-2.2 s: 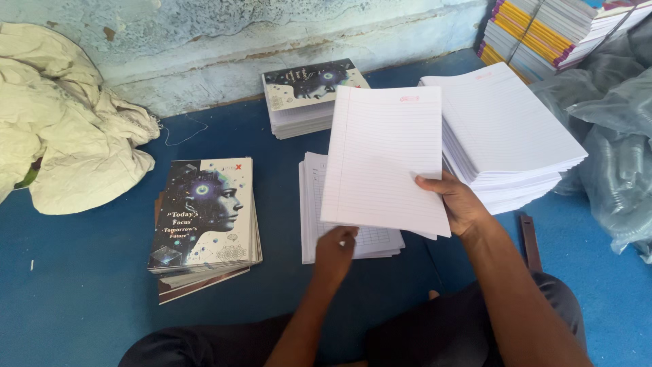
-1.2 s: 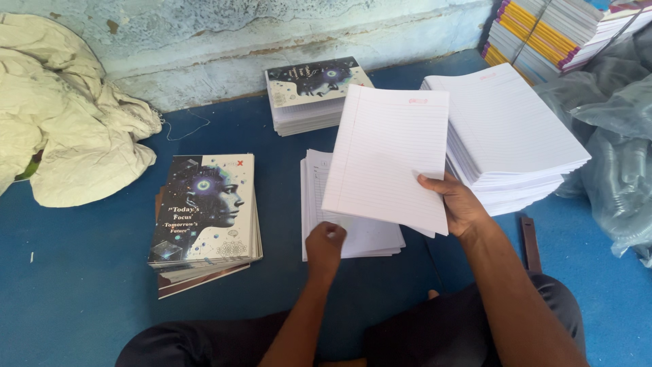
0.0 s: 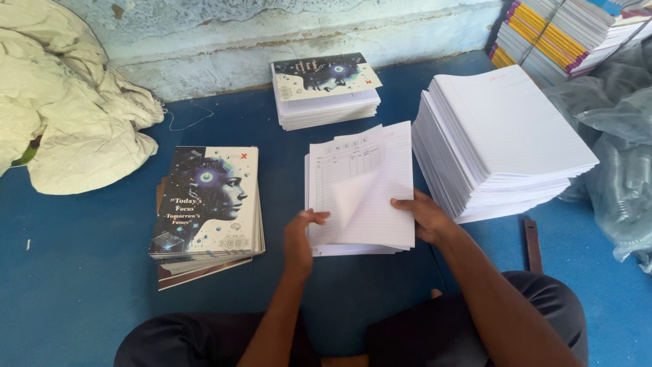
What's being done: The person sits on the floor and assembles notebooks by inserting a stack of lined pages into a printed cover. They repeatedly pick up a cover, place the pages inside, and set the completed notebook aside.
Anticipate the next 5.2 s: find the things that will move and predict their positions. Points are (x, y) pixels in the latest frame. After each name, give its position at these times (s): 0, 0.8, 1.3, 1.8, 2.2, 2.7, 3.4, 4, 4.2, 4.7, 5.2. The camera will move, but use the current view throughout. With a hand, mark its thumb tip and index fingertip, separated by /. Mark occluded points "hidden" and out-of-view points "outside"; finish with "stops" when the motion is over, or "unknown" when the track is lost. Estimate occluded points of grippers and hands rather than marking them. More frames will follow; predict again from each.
bundle of lined pages: (379, 188) (364, 183) hidden hidden hidden hidden hidden hidden hidden hidden hidden
folded index sheet: (349, 192) (349, 183) (357, 185) (354, 185) (355, 184) (351, 189) (356, 181) (364, 184) (358, 190) (349, 190) (357, 186)
left hand: (303, 216)/(322, 222) (300, 189)/(316, 199) (305, 194)/(314, 190) (304, 192)/(314, 187) (305, 192)/(315, 188) (321, 199)/(325, 198) (329, 191)/(331, 182) (334, 195)/(335, 185) (329, 199)/(330, 189) (320, 202)/(321, 196) (259, 209)/(260, 216)
right hand: (391, 201)/(395, 191) (387, 201)/(382, 189) (385, 201)/(380, 188) (384, 201)/(379, 187) (383, 197)/(378, 186) (381, 200)/(376, 188) (407, 173)/(383, 179) (429, 161)/(396, 175) (393, 181)/(388, 173) (378, 208)/(375, 187) (384, 203)/(382, 187)

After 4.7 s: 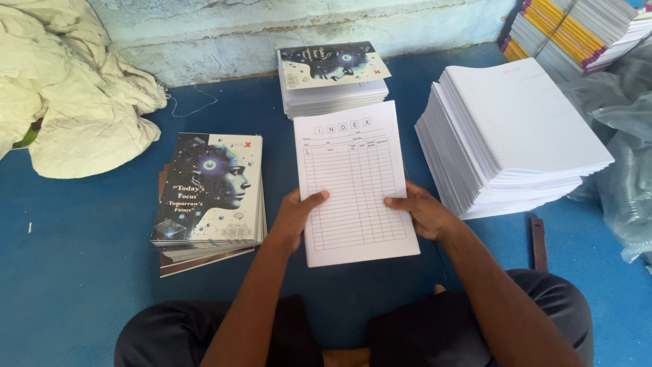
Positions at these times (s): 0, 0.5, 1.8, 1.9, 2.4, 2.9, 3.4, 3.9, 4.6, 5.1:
folded index sheet: (354, 182) (363, 179) (365, 184) (364, 184) (364, 185) (363, 185) (362, 186) (362, 187) (338, 186) (299, 191)
printed notebook cover with robot face: (209, 187) (209, 187) (229, 193) (229, 192) (231, 194) (231, 193) (231, 194) (231, 193) (230, 183) (232, 189)
left hand: (326, 194)/(327, 188) (264, 199)/(265, 206) (255, 230)/(253, 221) (252, 228)/(250, 226) (259, 231)/(253, 222) (264, 240)/(256, 224) (267, 246)/(261, 227) (261, 234)/(259, 223) (251, 210)/(247, 205) (237, 208)/(227, 200)
right hand: (384, 201)/(381, 181) (390, 197)/(388, 181) (390, 201)/(388, 185) (390, 201)/(390, 186) (389, 203)/(387, 186) (388, 203)/(387, 185) (387, 204)/(386, 187) (387, 204)/(385, 187) (360, 203)/(361, 188) (311, 205)/(311, 190)

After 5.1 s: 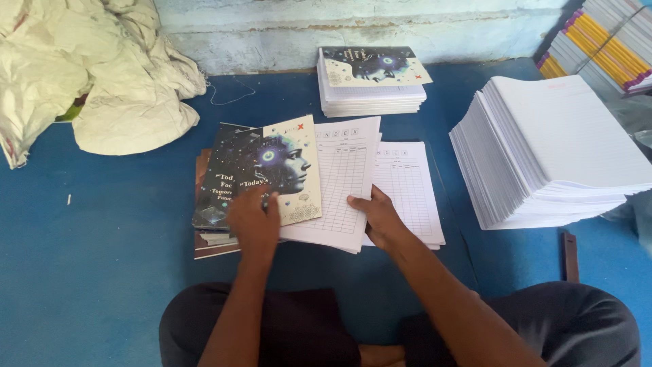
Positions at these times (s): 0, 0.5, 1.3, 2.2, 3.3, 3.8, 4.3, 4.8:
folded index sheet: (336, 183) (332, 176) (365, 171) hidden hidden hidden hidden hidden
printed notebook cover with robot face: (275, 175) (268, 168) (306, 172) (347, 195) (352, 198) (354, 197) (355, 198) (352, 203)
left hand: (276, 195)/(265, 187) (249, 197)/(233, 196) (268, 215)/(271, 186) (293, 192)/(310, 192) (297, 193)/(315, 195) (307, 193)/(321, 195) (316, 202)/(321, 198) (315, 204)/(318, 198)
right hand: (349, 198)/(347, 184) (346, 191)/(345, 176) (375, 200)/(371, 181) (391, 216)/(386, 198) (387, 221)/(382, 201) (390, 219)/(383, 203) (387, 216)/(380, 203) (407, 193)/(390, 199)

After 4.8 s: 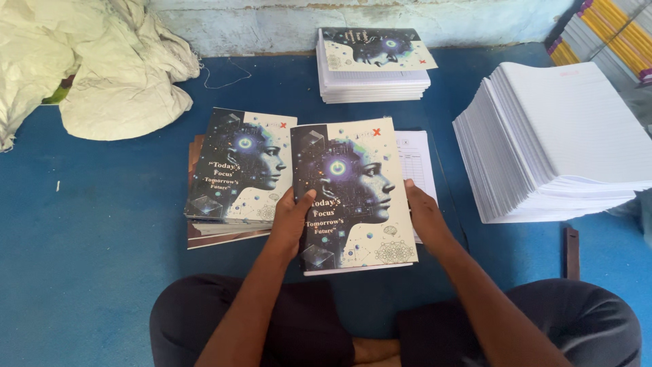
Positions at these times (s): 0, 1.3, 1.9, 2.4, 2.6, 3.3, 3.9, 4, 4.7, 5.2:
printed notebook cover with robot face: (351, 194) (375, 123) (388, 42) (379, 42) (375, 47) (371, 43) stops
left hand: (313, 193)/(317, 187) (290, 178)/(293, 188) (294, 179)/(296, 191) (296, 177)/(298, 190) (300, 179)/(300, 192) (303, 180)/(303, 193) (315, 187)/(317, 198) (314, 187)/(319, 197) (324, 199)/(317, 213) (320, 204)/(315, 208)
right hand: (408, 184)/(390, 189) (404, 150)/(398, 140) (393, 66)/(393, 65) (376, 62)/(381, 64) (370, 68)/(369, 71) (363, 63)/(372, 89) (385, 81)/(382, 106) (388, 94)/(386, 117) (403, 188)/(411, 186) (410, 183)/(417, 175)

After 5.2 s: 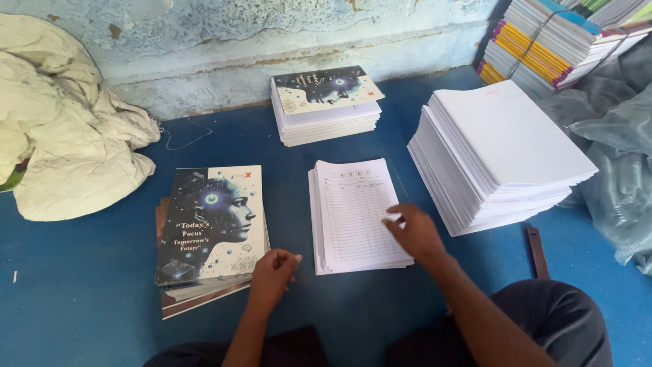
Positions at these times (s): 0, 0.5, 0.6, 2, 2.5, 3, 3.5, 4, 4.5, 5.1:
bundle of lined pages: (511, 134) (511, 134) (511, 134) (456, 159) (437, 171) (395, 175) (386, 179) (397, 166) (392, 168) (391, 171)
left hand: (299, 257)/(295, 263) (304, 259)/(288, 272) (303, 261)/(289, 270) (419, 172)/(438, 187) (423, 200)/(420, 187) (376, 217)/(370, 195) (359, 223)/(352, 202) (360, 236)/(365, 233) (376, 276)/(373, 255) (366, 254)/(360, 256)
right hand: (384, 223)/(390, 213) (470, 158)/(478, 141) (477, 161)/(489, 144) (433, 192)/(443, 187) (441, 196)/(442, 192) (438, 190)/(464, 167) (426, 202)/(424, 184) (433, 193)/(431, 176) stops

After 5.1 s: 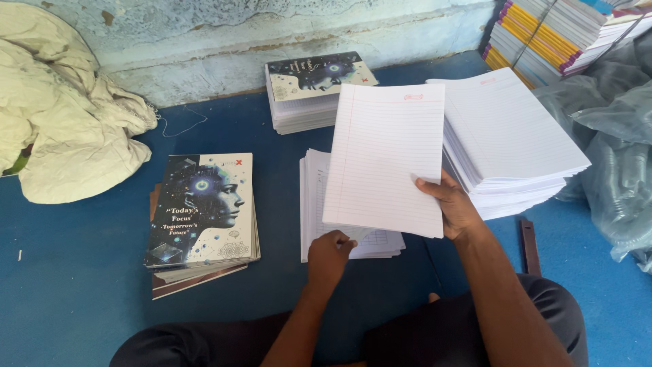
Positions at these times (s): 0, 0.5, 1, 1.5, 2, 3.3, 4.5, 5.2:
bundle of lined pages: (387, 159) (387, 158) (389, 163) (375, 184) (376, 169) hidden hidden hidden
folded index sheet: (349, 211) (343, 213) (311, 200) (308, 201) (341, 206) (310, 204) (310, 197) (313, 198)
left hand: (354, 242)/(348, 243) (339, 226)/(338, 243) (290, 223)/(299, 228) (299, 220)/(306, 214) (301, 228)/(300, 220) (288, 208)/(304, 207) (286, 196)/(301, 195) (294, 199)/(306, 199)
right hand: (416, 181)/(420, 164) (415, 180)/(417, 165) (413, 183)/(419, 167) (397, 198)/(403, 185) (384, 201)/(385, 186) (370, 209)/(364, 195) (371, 207)/(365, 193) (369, 214)/(364, 196)

